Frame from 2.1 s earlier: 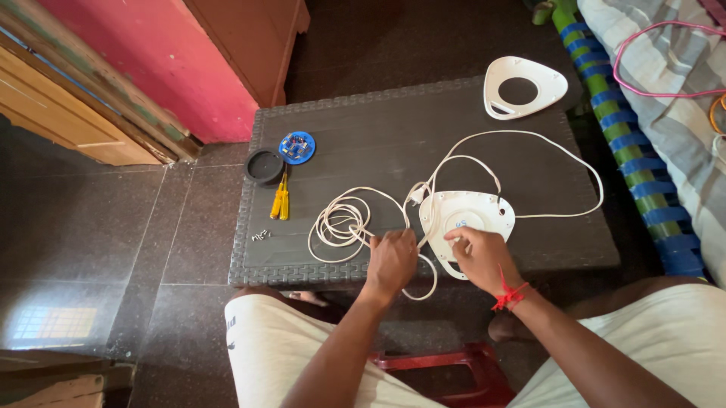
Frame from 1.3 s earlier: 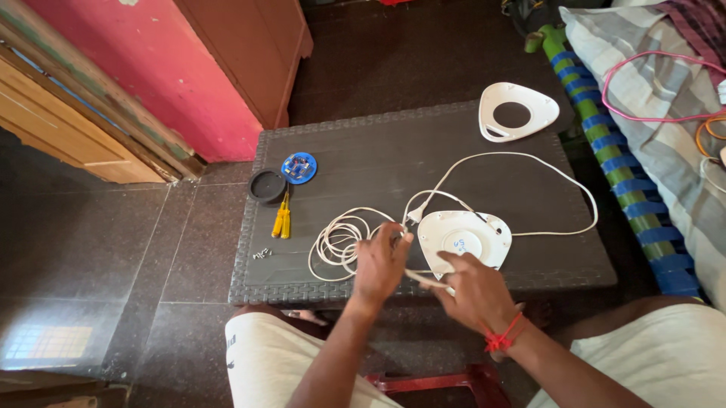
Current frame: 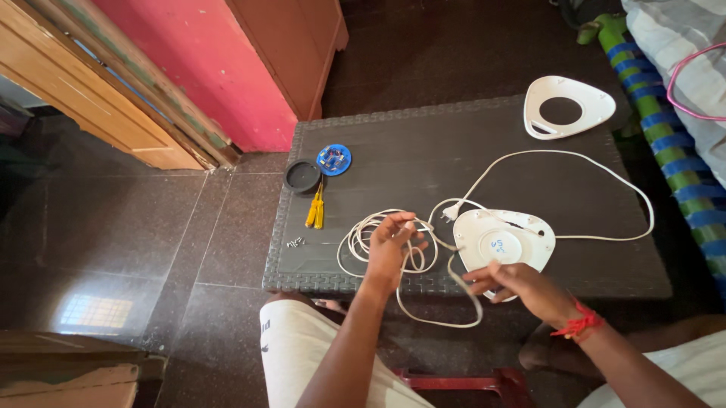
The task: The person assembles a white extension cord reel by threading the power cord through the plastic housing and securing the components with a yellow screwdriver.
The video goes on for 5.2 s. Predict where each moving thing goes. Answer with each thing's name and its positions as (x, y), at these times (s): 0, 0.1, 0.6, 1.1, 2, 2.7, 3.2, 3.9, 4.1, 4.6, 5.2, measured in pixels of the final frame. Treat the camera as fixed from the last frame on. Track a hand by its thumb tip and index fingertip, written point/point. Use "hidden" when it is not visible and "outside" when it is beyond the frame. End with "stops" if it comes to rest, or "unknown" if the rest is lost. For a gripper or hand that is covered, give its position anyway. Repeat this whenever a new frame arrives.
white power cord with plug: (425, 240) (427, 241) (438, 241) (450, 244) (435, 229) (430, 230) (424, 234) (427, 236) (428, 237) (426, 230) (432, 232)
left hand: (411, 225)/(413, 218) (418, 224)/(420, 219) (432, 228)/(435, 219) (469, 265)/(456, 239) (355, 213)/(369, 214) (484, 296)/(484, 253) (490, 285)/(487, 254) (433, 252)/(415, 264) (427, 258)/(432, 262) (476, 292)/(478, 281) (514, 333)/(507, 308)
right hand: (493, 264)/(466, 277) (500, 253)/(467, 267) (470, 262)/(469, 259) (481, 247)/(457, 259) (541, 229)/(527, 225) (469, 272)/(468, 276) (499, 250)/(481, 256) (495, 247)/(479, 257) (487, 253)/(473, 254) (473, 273)/(465, 245) (483, 264)/(471, 250)

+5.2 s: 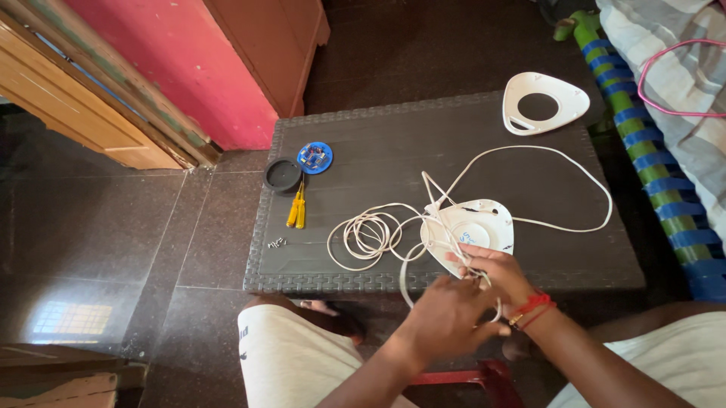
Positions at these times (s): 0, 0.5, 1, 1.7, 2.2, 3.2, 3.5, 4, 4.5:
white plastic reel housing half with solid centre: (468, 235) (468, 235) (468, 235) (468, 235) (468, 235) (465, 243) (465, 241) (463, 246) (462, 256)
white power cord with plug: (417, 230) (421, 226) (423, 227) (423, 227) (420, 229) (404, 229) (399, 228) (399, 228) (394, 232)
left hand: (500, 330)/(492, 305) (398, 244)/(411, 249) (411, 255)/(409, 254) (444, 272)/(440, 280) (378, 228)/(390, 237) (349, 242)/(346, 210) (412, 268)/(428, 240) (461, 295)/(467, 270) (451, 271)/(448, 247)
right hand: (469, 261)/(457, 247) (487, 250)/(468, 236) (484, 240)/(474, 241) (485, 249)/(467, 249) (484, 257)/(460, 236) (502, 240)/(490, 234) (507, 239)/(501, 231) (508, 246)/(525, 216) (503, 241)/(511, 227)

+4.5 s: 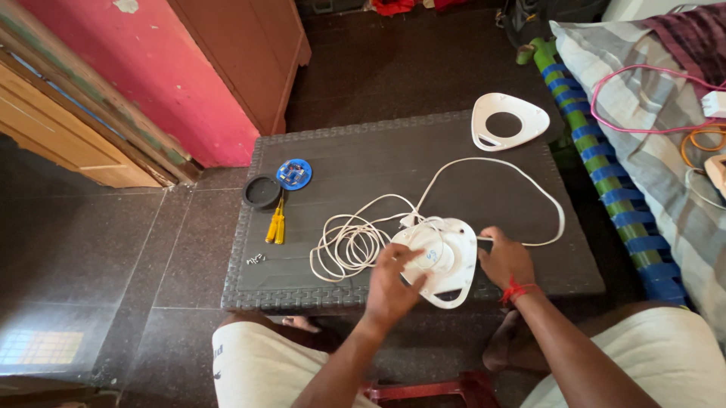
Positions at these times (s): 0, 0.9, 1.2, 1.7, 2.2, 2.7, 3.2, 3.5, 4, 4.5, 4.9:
white plastic reel housing half with solid centre: (434, 258) (429, 245) (404, 229) (391, 239) (415, 237) (376, 229) (348, 221) (407, 228) (433, 243) (378, 214) (400, 226)
white power cord with plug: (373, 239) (375, 234) (375, 230) (440, 204) (376, 229) (435, 216) (450, 217) (444, 201) (471, 220) (462, 205) (456, 219)
left hand: (427, 275)/(423, 252) (468, 288)/(436, 241) (409, 242)/(403, 244) (390, 236)/(386, 222) (421, 256)/(416, 244) (377, 235)/(364, 201) (350, 225)/(339, 206) (413, 253)/(410, 232) (433, 271)/(438, 251) (379, 232)/(377, 224) (404, 248)/(402, 234)
right hand: (477, 247)/(484, 233) (492, 231)/(483, 233) (494, 227)/(490, 232) (540, 215)/(535, 215) (460, 240)/(455, 219) (481, 230)/(469, 244) (513, 229)/(521, 218) (448, 249)/(445, 219) (479, 230)/(471, 231) (606, 195)/(598, 201) (506, 229)/(495, 228)

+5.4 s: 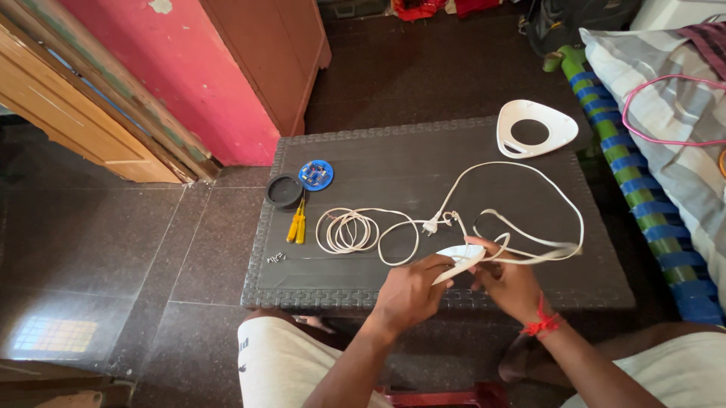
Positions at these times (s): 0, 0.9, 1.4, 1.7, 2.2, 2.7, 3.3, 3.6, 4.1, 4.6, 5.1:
white plastic reel housing half with solid centre: (458, 261) (419, 246) (423, 269) (429, 277) (438, 284) (459, 276) (471, 269) (453, 258) (443, 256) (449, 267) (459, 264)
white power cord with plug: (488, 238) (497, 230) (503, 239) (497, 220) (468, 199) (472, 218) (477, 214) (478, 217) (474, 222) stops
left hand: (450, 283)/(452, 271) (414, 252)/(408, 223) (416, 262)/(419, 261) (422, 270)/(426, 265) (435, 281)/(436, 267) (456, 278)/(451, 263) (465, 278)/(464, 261) (453, 272)/(447, 258) (438, 267)/(428, 254) (448, 274)/(441, 260) (463, 286)/(466, 270)
right hand: (470, 269)/(466, 237) (606, 224)/(601, 222) (531, 251)/(545, 263) (532, 210)/(547, 213) (465, 257)/(461, 218) (476, 270)/(492, 262) (500, 244)/(503, 242) (476, 260)/(473, 249) (471, 262)/(466, 244) (484, 258)/(470, 246) (482, 260)/(481, 258)

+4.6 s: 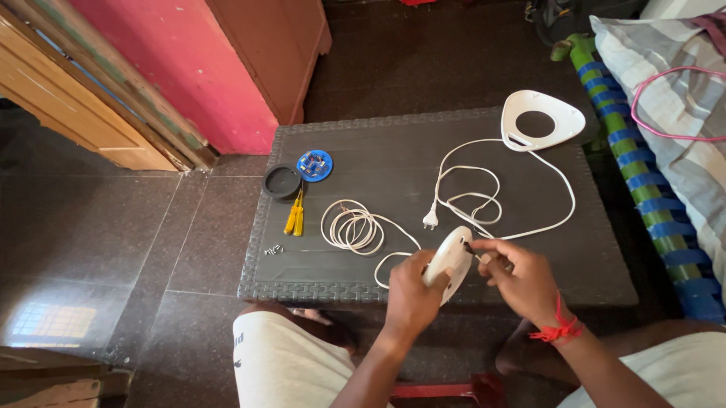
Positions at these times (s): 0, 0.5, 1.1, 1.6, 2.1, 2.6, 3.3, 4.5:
white plastic reel housing half with solid centre: (450, 264) (461, 262) (436, 278) (402, 270) (417, 254) (451, 265) (394, 260) (432, 257)
white power cord with plug: (472, 219) (476, 218) (476, 221) (485, 205) (479, 219) (486, 219) (498, 202) (494, 221)
left hand: (449, 271)/(442, 256) (465, 285)/(469, 269) (436, 264)/(432, 242) (407, 258)/(398, 229) (422, 267)/(419, 240) (451, 285)/(456, 267) (397, 251)/(389, 215) (435, 276)/(433, 241)
right hand: (487, 256)/(472, 243) (484, 257)/(483, 255) (512, 239)/(503, 238) (573, 211)/(577, 212) (501, 257)/(499, 240) (468, 257)/(468, 234) (637, 202)/(635, 204) (490, 236)/(488, 232)

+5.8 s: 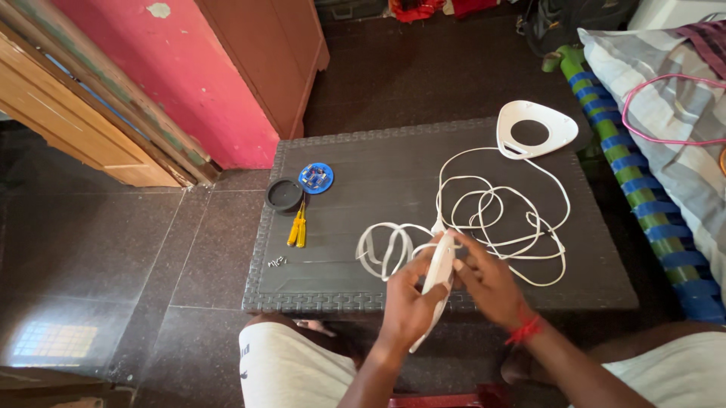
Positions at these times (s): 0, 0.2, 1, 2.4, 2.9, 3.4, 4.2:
white plastic reel housing half with solid centre: (437, 283) (440, 292) (372, 264) (441, 291) (386, 269) (393, 272) (414, 275)
white power cord with plug: (497, 224) (498, 225) (502, 221) (503, 228) (512, 228) (505, 224) (500, 222)
left hand: (445, 286)/(452, 268) (444, 289)/(447, 261) (371, 251)/(360, 233) (447, 292)/(447, 269) (382, 256)/(377, 243) (396, 260)/(387, 237) (416, 264)/(414, 252)
right hand: (456, 264)/(452, 234) (475, 251)/(466, 246) (611, 225)/(623, 216) (474, 252)/(468, 242) (585, 201)/(576, 205) (546, 242)/(554, 213) (517, 224)/(518, 222)

